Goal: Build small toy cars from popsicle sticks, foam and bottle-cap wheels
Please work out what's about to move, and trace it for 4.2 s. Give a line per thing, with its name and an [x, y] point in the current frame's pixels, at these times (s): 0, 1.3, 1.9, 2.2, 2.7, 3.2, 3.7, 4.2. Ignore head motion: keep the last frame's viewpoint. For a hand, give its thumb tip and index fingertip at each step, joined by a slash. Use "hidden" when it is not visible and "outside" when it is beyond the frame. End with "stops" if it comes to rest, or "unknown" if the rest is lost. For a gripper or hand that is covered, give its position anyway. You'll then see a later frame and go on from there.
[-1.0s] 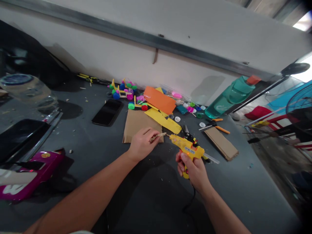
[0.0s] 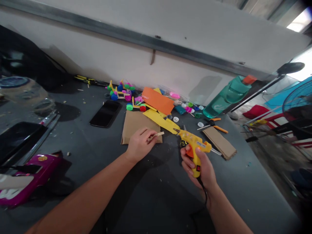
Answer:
yellow hot glue gun: [195, 146] [188, 143] [179, 142] [169, 137] [169, 143] [171, 145] [174, 150] [175, 151]
short popsicle stick piece: [160, 134] [145, 127] stops
thin wooden stick: hidden hidden hidden hidden hidden [190, 113] [175, 128] [176, 127]
left hand: [156, 136]/[157, 135] [173, 148]/[172, 158] [179, 152]/[180, 150] [169, 143]/[170, 144] [169, 147]/[170, 143] [174, 153]/[175, 148] [173, 159]/[174, 156] [172, 163]/[175, 158]
right hand: [196, 148]/[189, 149] [194, 143]/[181, 143] [181, 146]/[170, 142] [174, 168]/[173, 153] [203, 121]/[200, 120] [194, 115]/[193, 116] [179, 128]/[177, 129] [181, 127]/[177, 128]

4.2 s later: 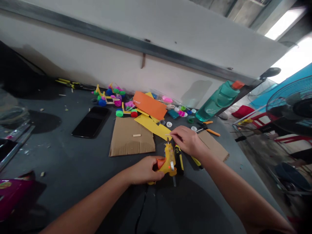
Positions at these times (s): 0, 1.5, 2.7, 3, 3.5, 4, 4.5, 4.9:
thin wooden stick: [169, 135] [171, 140] [170, 135] [167, 141] [169, 138] [169, 135] [178, 138] [175, 144]
left hand: [165, 176]/[169, 169] [164, 180]/[172, 173] [165, 172]/[166, 170] [165, 172]/[166, 171] [166, 173]/[166, 171] [165, 173]/[166, 171] [165, 172]/[168, 166] [164, 170]/[167, 168]
right hand: [174, 135]/[171, 137] [177, 138]/[174, 140] [174, 137]/[169, 138] [174, 145]/[169, 145] [174, 142]/[170, 141] [174, 139]/[171, 141] [184, 142]/[183, 142] [183, 149]/[179, 152]

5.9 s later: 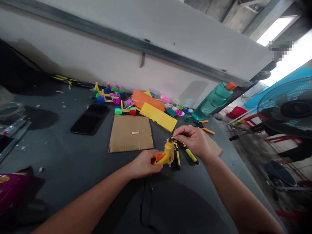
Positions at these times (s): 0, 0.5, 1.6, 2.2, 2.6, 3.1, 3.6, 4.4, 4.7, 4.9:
yellow hot glue gun: [168, 155] [168, 155] [167, 153] [164, 152] [165, 151] [164, 150] [164, 150] [162, 149] [162, 147] [160, 147]
thin wooden stick: [173, 136] [175, 133] [177, 131] [166, 131] [167, 125] [174, 127] [166, 130] [174, 127] [176, 127] [171, 129]
left hand: [163, 167]/[164, 164] [164, 167]/[163, 165] [164, 166]/[165, 163] [163, 164]/[163, 165] [163, 164]/[162, 165] [159, 158]/[160, 160] [160, 160]/[160, 160] [159, 155]/[159, 159] [163, 157]/[163, 147] [164, 158]/[161, 141]
right hand: [175, 136]/[174, 137] [178, 131]/[178, 130] [182, 131]/[183, 130] [169, 131]/[170, 131] [171, 126]/[172, 126] [177, 128]/[177, 126] [170, 130]/[170, 130] [176, 128]/[177, 127] [178, 130]/[180, 128] [175, 130]/[177, 130]

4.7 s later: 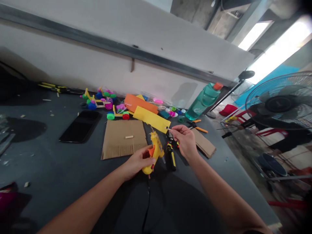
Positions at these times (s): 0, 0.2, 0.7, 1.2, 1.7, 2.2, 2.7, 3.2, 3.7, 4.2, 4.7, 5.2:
yellow hot glue gun: [156, 150] [154, 150] [155, 150] [156, 150] [163, 160] [164, 161] [163, 160] [164, 162] [157, 152] [157, 150] stops
thin wooden stick: [169, 129] [164, 131] [154, 128] [157, 131] [157, 135] [163, 132] [164, 130] [160, 132] [173, 125] [201, 131] [195, 136] [194, 136]
left hand: [157, 160]/[158, 150] [158, 161]/[155, 144] [157, 161]/[154, 144] [157, 162]/[156, 145] [156, 171]/[161, 154] [156, 171]/[161, 154] [156, 170]/[161, 153] [156, 172]/[162, 155] [154, 163]/[157, 146] [153, 160]/[153, 144] stops
right hand: [170, 131]/[172, 130] [168, 132]/[169, 132] [160, 129]/[157, 131] [162, 129]/[162, 129] [161, 135]/[161, 134] [167, 133]/[167, 132] [168, 131]/[168, 131] [164, 132]/[166, 131] [178, 126]/[181, 125] [207, 132]/[205, 132] [196, 136]/[196, 137] [196, 136]/[196, 137]

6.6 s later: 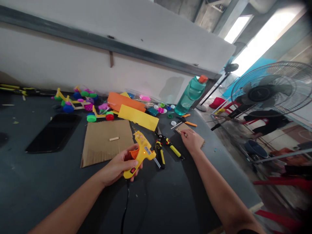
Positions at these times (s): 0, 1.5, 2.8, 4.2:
yellow hot glue gun: [143, 151] [142, 150] [151, 168] [149, 164]
short popsicle stick piece: [114, 138] [114, 138] [122, 145] [123, 146]
left hand: [139, 162]/[140, 145] [134, 160]/[142, 147] [117, 152]/[117, 151] [117, 153]/[119, 150]
right hand: [183, 133]/[180, 132] [144, 157]/[143, 153] [143, 171]/[140, 172] [143, 168]/[141, 175]

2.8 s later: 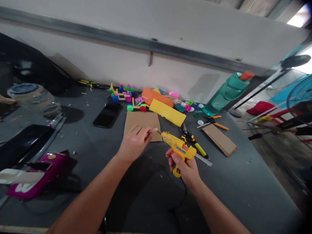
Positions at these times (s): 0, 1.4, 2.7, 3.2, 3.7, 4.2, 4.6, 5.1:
yellow hot glue gun: [181, 151] [178, 149] [180, 148] [177, 149] [204, 140] [216, 141] [222, 141] [223, 145]
short popsicle stick piece: [155, 130] [155, 131] [154, 131] [154, 131] [153, 130] [149, 126] stops
left hand: [151, 134]/[151, 134] [151, 135]/[152, 134] [151, 135]/[152, 133] [150, 135]/[151, 133] [149, 133]/[150, 132] [147, 130]/[146, 128] [146, 131]/[146, 129] [149, 130]/[150, 133]
right hand: [172, 153]/[168, 155] [171, 152]/[168, 158] [171, 152]/[169, 157] [170, 152]/[167, 156] [207, 141]/[195, 142] unknown

